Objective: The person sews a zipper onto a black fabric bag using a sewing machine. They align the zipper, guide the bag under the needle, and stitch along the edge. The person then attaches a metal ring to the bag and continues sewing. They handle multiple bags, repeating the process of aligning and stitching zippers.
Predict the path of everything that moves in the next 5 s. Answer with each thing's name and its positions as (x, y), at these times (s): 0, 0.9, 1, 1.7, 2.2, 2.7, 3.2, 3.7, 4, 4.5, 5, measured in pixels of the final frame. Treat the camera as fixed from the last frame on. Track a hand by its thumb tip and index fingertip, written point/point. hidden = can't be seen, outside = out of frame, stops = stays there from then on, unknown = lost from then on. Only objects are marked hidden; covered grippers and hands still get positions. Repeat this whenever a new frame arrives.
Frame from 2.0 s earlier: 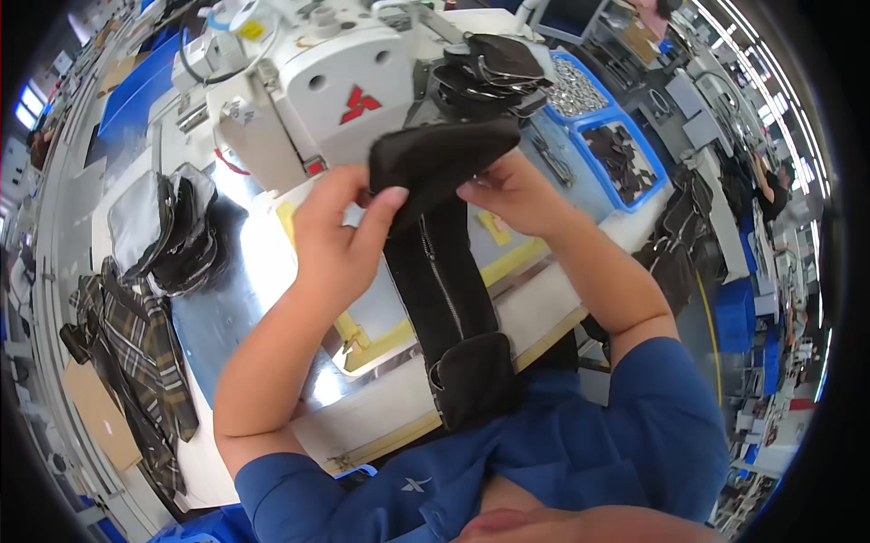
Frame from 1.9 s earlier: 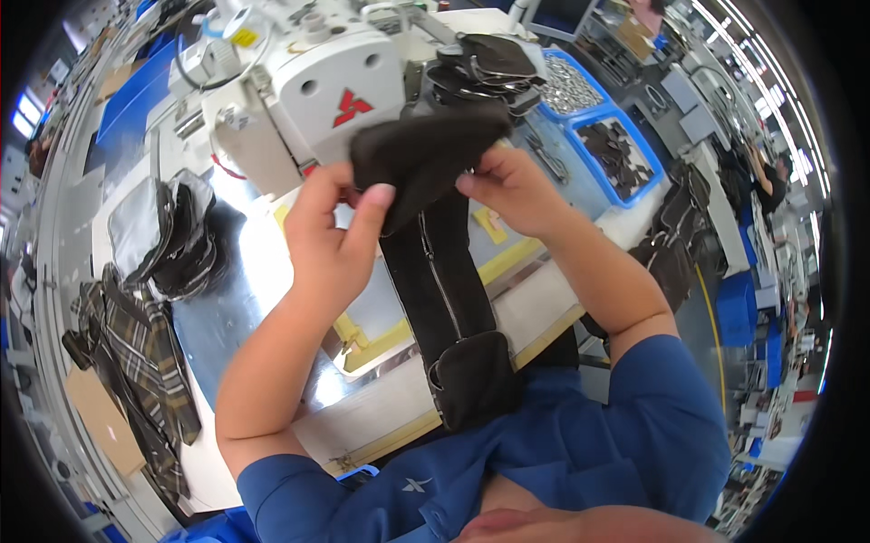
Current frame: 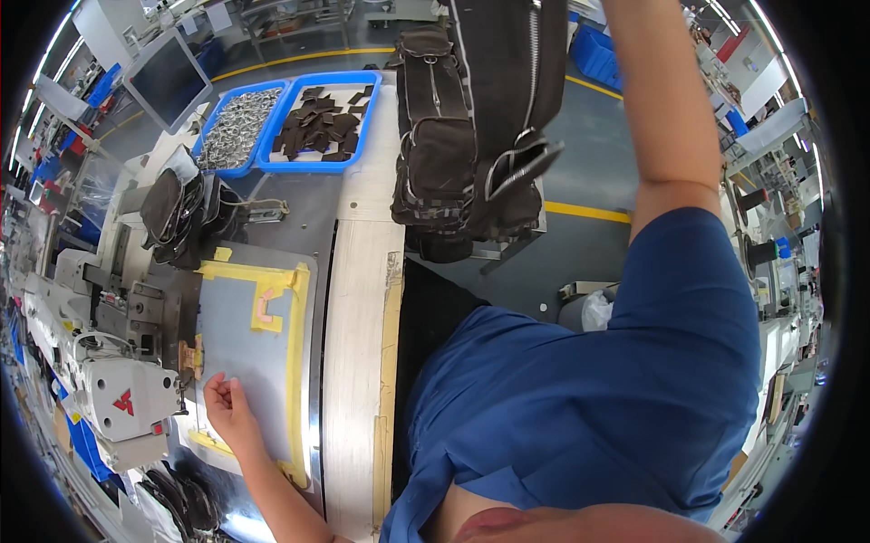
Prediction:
black zippered bag panel with pockets: hidden (439, 123) (440, 121) (446, 144) (440, 131) (442, 135) (434, 149) hidden hidden hidden hidden
left hand: (233, 382)/(223, 374) (465, 196)/(446, 162) (474, 186)/(449, 140) (468, 203)/(444, 154) (473, 226)/(465, 173) (460, 213)/(450, 164) (458, 219)/(436, 172) (298, 368)/(266, 350) (227, 520)/(224, 525) outside outside/(212, 534)

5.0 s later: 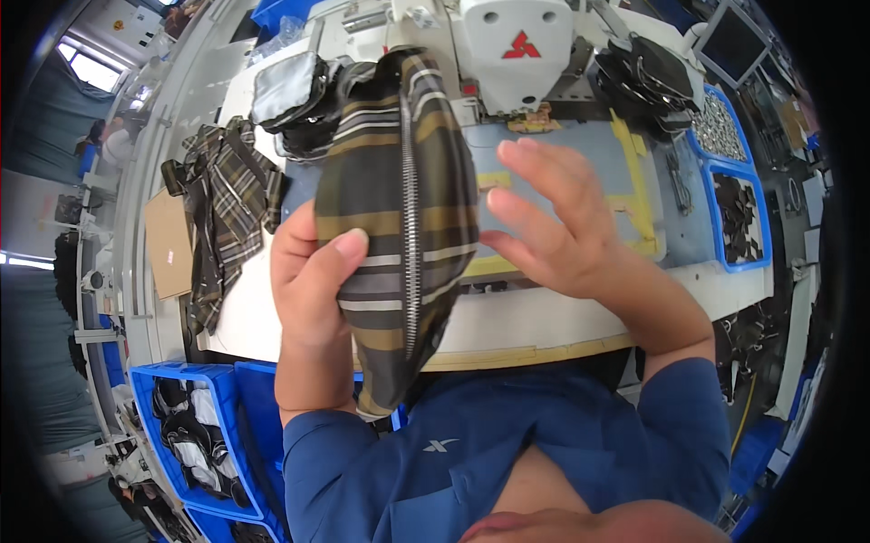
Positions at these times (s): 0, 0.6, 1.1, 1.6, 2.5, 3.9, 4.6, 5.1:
black zipper panel with plaid lining: (401, 224) (547, 202) (557, 202) (591, 203) (573, 212) (566, 217) (559, 239) (565, 215)
left hand: (344, 240)/(365, 190) (550, 183)/(549, 149) (543, 194)/(545, 172) (550, 234)/(548, 204) (518, 254)/(540, 256) (512, 266)/(538, 272) (509, 256)/(523, 252) (501, 258)/(514, 224)
right hand: (498, 226)/(488, 191) (572, 184)/(556, 163) (589, 131)/(576, 116) (567, 164)/(546, 149) (554, 236)/(536, 184) (571, 217)/(577, 208) (566, 265)/(556, 228) (569, 250)/(566, 245)

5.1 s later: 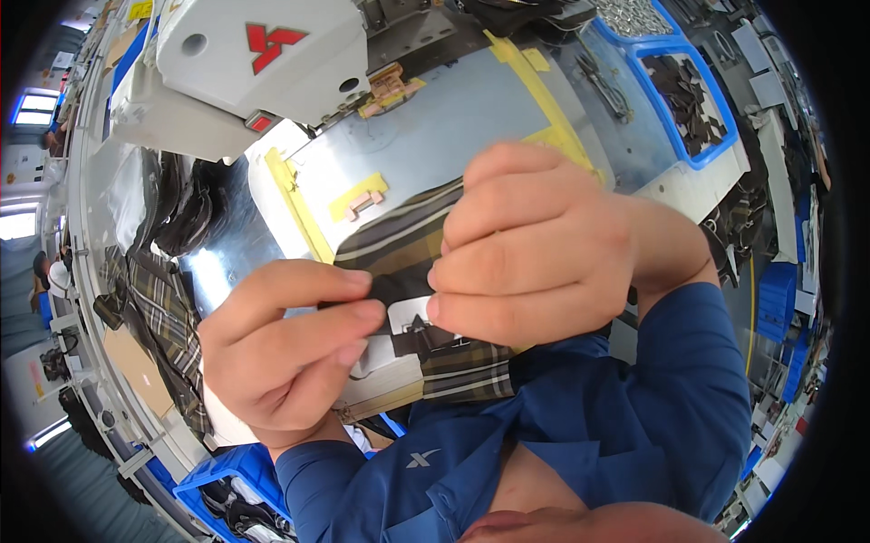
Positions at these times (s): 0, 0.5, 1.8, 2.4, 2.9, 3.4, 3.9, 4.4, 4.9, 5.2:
black zipper panel with plaid lining: (415, 292) (401, 288) (459, 226) (454, 199) (462, 217) (464, 216) (465, 222) (454, 225) (459, 218) (461, 214)
small dark fabric tab: hidden hidden hidden hidden hidden hidden hidden hidden (659, 69) (542, 47)
left hand: (371, 347)/(362, 309) (391, 334)/(392, 315) (423, 176)/(380, 127) (454, 213)/(410, 127) (453, 214)/(413, 131) (451, 214)/(412, 132) (449, 213)/(410, 130) (433, 203)/(397, 128) (439, 200)/(407, 129) (449, 204)/(424, 143)
right hand: (459, 299)/(451, 298) (457, 321)/(451, 318) (412, 114)/(418, 98) (432, 89)/(436, 76) (434, 167)/(420, 132) (436, 172)/(419, 134) (434, 168)/(429, 129) (505, 53)/(529, 51) (660, 80)/(668, 77) (551, 57)/(535, 48)

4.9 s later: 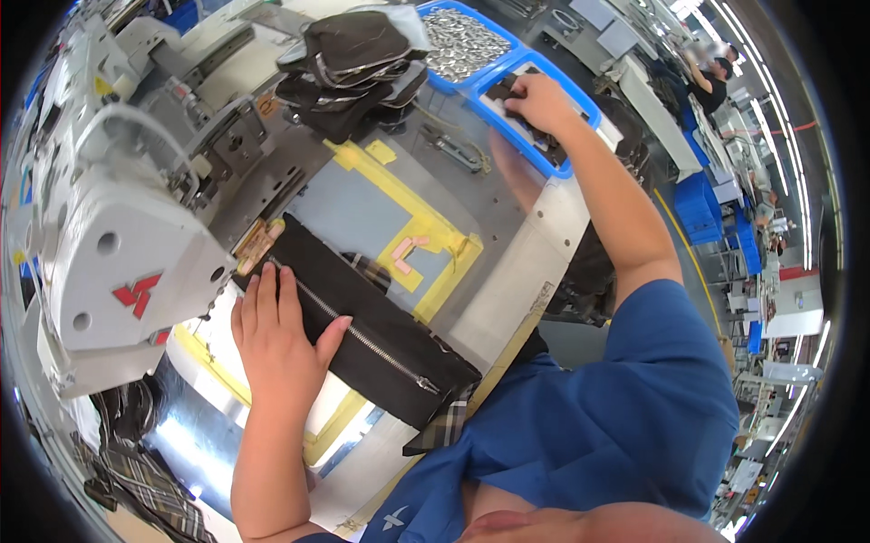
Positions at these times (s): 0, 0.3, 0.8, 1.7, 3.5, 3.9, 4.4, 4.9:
black zipper panel with plaid lining: (360, 333) (361, 330) (367, 326) (368, 328) (364, 335) (347, 349) (339, 359) (341, 354)
small dark fabric tab: (503, 92) (378, 142) (309, 253) (305, 254) hidden hidden hidden hidden
left hand: (337, 322)/(284, 271) (347, 324)/(303, 279) (355, 330)/(320, 290) (356, 330)/(322, 291) (334, 320)/(279, 278) (334, 328)/(261, 286) (331, 333)/(256, 294) (333, 332)/(262, 295)
right hand: (506, 103)/(513, 95) (389, 150)/(373, 145) (308, 265)/(290, 254) (308, 267)/(287, 259) (318, 259)/(310, 254) (292, 277)/(282, 274) (294, 286)/(274, 281) (297, 287)/(283, 283)

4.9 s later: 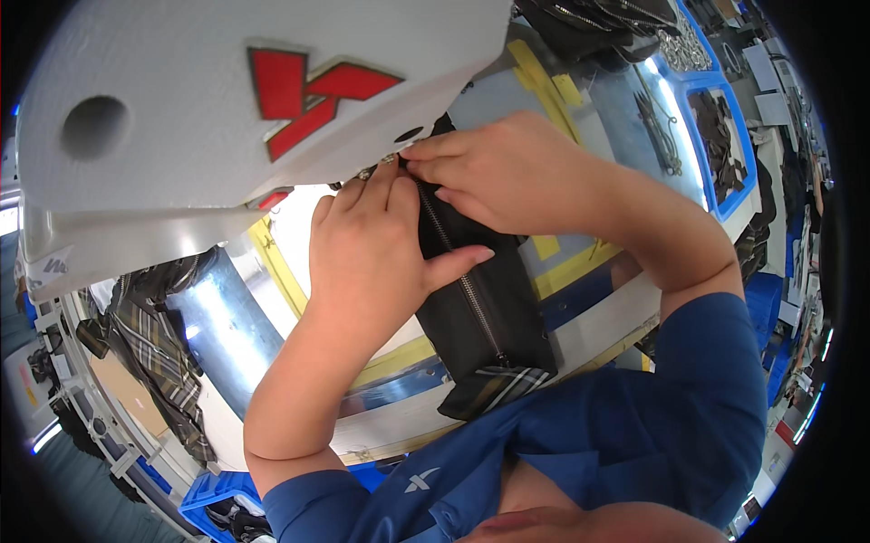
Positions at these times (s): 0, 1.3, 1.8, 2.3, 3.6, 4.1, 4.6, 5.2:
black zipper panel with plaid lining: (469, 285) (494, 256) (498, 260) (503, 264) (502, 259) (493, 262) (466, 274) (468, 276)
small dark fabric tab: hidden hidden hidden (476, 160) (450, 139) (437, 141) hidden hidden
metal ring: hidden (660, 47) (560, 119) (438, 162) (437, 147) (438, 154) hidden hidden
left hand: (469, 255)/(403, 179) (476, 259)/(453, 192) (487, 255)/(460, 183) (485, 256)/(449, 172) (475, 251)/(449, 164) (469, 239)/(439, 168) (438, 223)/(402, 173) (437, 229)/(399, 172)
right hand: (453, 188)/(433, 175) (657, 56)/(662, 49) (581, 115)/(574, 98) (471, 162)/(459, 150) (483, 167)/(460, 143) (471, 162)/(456, 143) (441, 158)/(423, 145) (444, 167)/(431, 155)

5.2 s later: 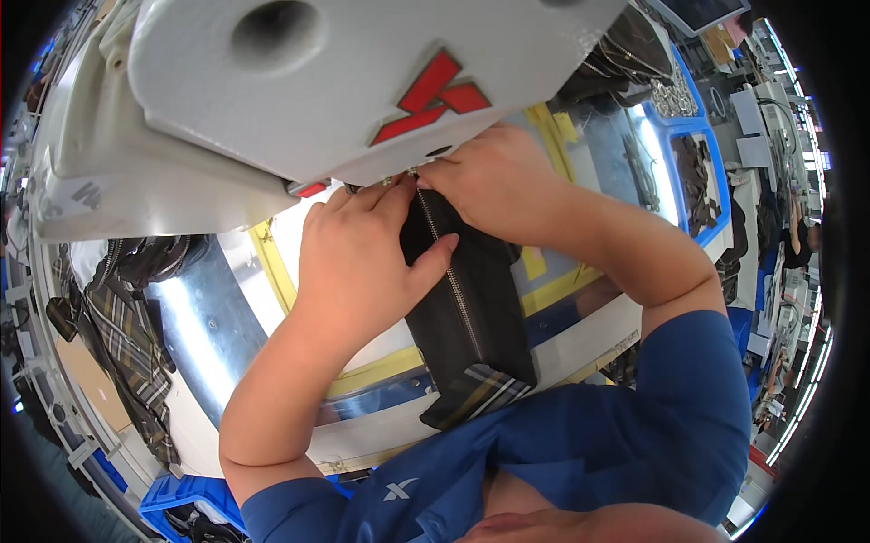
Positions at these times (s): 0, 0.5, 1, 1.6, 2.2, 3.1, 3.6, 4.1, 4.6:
black zipper panel with plaid lining: (459, 292) (463, 301) (458, 305) (458, 313) (451, 312) (453, 284) (448, 275) (466, 352) (466, 352)
black pocket piece with white lining: hidden hidden hidden hidden hidden (87, 230) (92, 226) (482, 293) (459, 292)
left hand: (435, 245)/(403, 187) (446, 250)/(410, 177) (453, 262)/(402, 179) (460, 294)/(395, 180) (457, 284)/(397, 174) (405, 277)/(335, 205) (96, 273)/(99, 267) (392, 255)/(390, 222) (386, 245)/(384, 234)
right hand: (445, 187)/(434, 175) (441, 209)/(426, 168) (436, 231)/(429, 169) (434, 259)/(426, 167) (432, 257)/(425, 168) (432, 251)/(437, 150) (423, 248)/(432, 145) (487, 269)/(427, 193) (457, 243)/(453, 232)

